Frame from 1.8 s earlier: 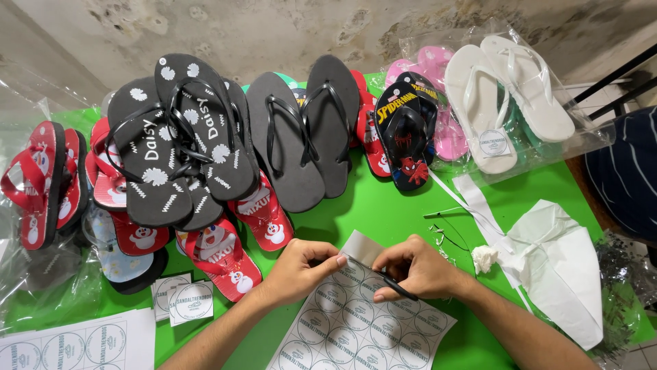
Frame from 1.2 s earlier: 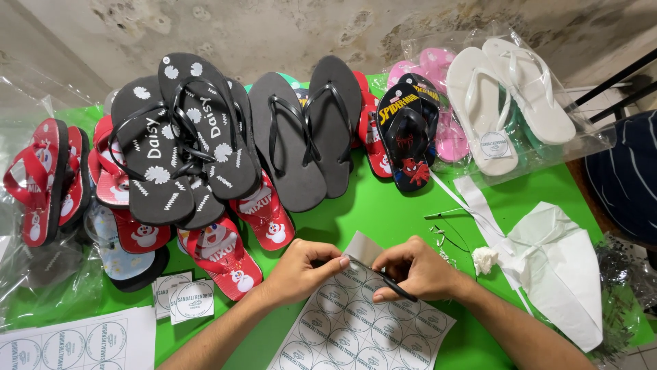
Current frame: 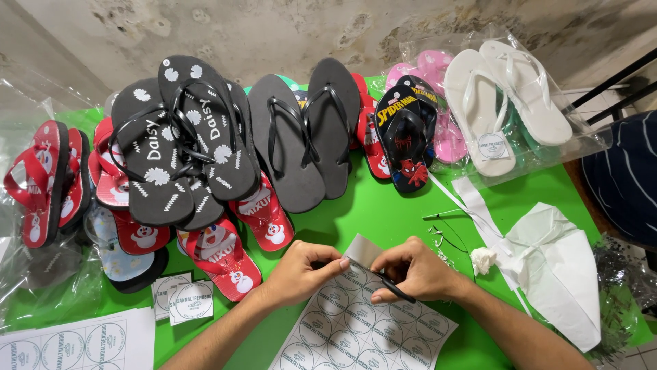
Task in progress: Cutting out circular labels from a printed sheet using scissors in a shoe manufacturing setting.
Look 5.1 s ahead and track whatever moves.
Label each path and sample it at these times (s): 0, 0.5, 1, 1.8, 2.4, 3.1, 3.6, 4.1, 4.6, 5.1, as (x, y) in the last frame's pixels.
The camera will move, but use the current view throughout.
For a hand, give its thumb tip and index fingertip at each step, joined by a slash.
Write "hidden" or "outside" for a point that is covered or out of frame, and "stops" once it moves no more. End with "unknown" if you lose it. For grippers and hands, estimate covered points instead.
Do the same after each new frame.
printed sheet of circular labels: (359, 329) (358, 328) (356, 327) (356, 329) (358, 327) (348, 332) (342, 254) (328, 235) (308, 195) (319, 195)
black-handled scissors: (384, 281) (383, 279) (382, 278) (381, 279) (381, 277) (386, 274) (449, 201) (438, 211) (442, 200) (440, 205)
left hand: (349, 262)/(344, 275) (349, 261)/(346, 272) (348, 260)/(344, 273) (350, 263)/(344, 275) (349, 262)/(346, 273) (344, 261)/(345, 272) (321, 248)/(321, 263) (323, 294)/(313, 294) (290, 264)/(288, 261) (372, 322)/(363, 279)
right hand: (372, 301)/(372, 284) (371, 298)/(371, 282) (370, 298)/(371, 282) (369, 300)/(369, 281) (370, 297)/(370, 278) (367, 285)/(368, 267) (419, 214)/(429, 197) (409, 216)/(426, 200) (424, 205)/(433, 194) (416, 213)/(425, 202)

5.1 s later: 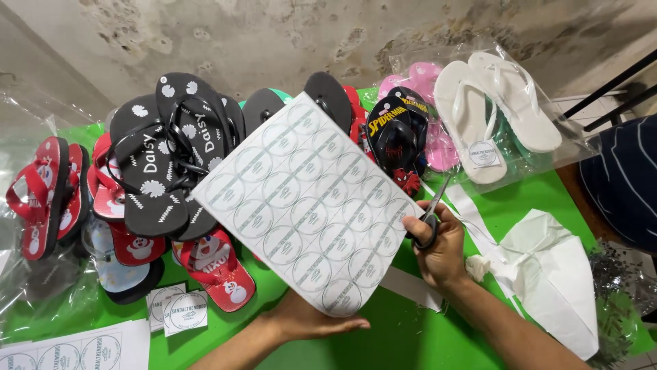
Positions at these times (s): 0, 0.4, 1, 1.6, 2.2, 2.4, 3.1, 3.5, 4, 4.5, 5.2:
printed sheet of circular labels: (310, 203) (298, 215) (295, 207) (292, 216) (282, 197) (279, 194) (275, 185) stops
black-handled scissors: (430, 212) (416, 226) (394, 245) (390, 266) (393, 244) (386, 249) (385, 254) (380, 261) stops
left hand: (363, 329)/(354, 287) (353, 342)/(349, 258) (336, 283)/(344, 264) (359, 274)/(362, 303) (358, 237)/(361, 274) (356, 234)/(366, 261) (359, 234)/(355, 263) (358, 235)/(357, 265) (359, 238)/(353, 268) (358, 239)/(358, 265) (359, 239)/(357, 263)
right hand: (407, 220)/(415, 209) (391, 234)/(399, 215) (373, 262)/(376, 237) (368, 280)/(374, 258) (373, 257)/(379, 240) (368, 262)/(371, 247) (366, 269)/(370, 257) (364, 277)/(365, 261) stops

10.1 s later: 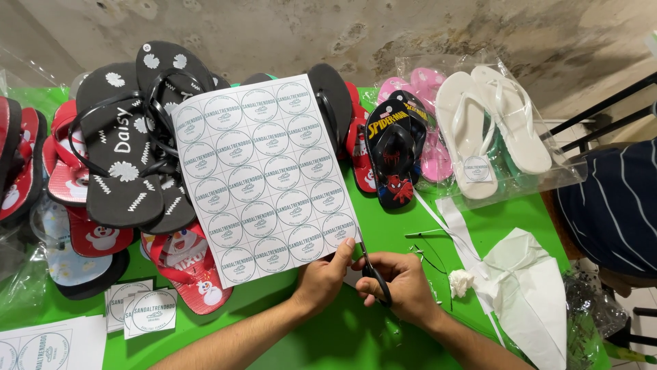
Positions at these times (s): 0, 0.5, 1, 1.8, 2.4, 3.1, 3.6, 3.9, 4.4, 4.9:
printed sheet of circular labels: (263, 180) (263, 179) (264, 182) (267, 186) (266, 188) (271, 194) (270, 196) stops
left hand: (350, 242)/(347, 269) (350, 242)/(349, 268) (345, 237)/(339, 273) (349, 242)/(348, 267) (347, 239)/(344, 267) (345, 241)/(352, 231) (346, 240)/(353, 245) (346, 240)/(348, 257) (347, 241)/(351, 246) (350, 244)/(356, 236)

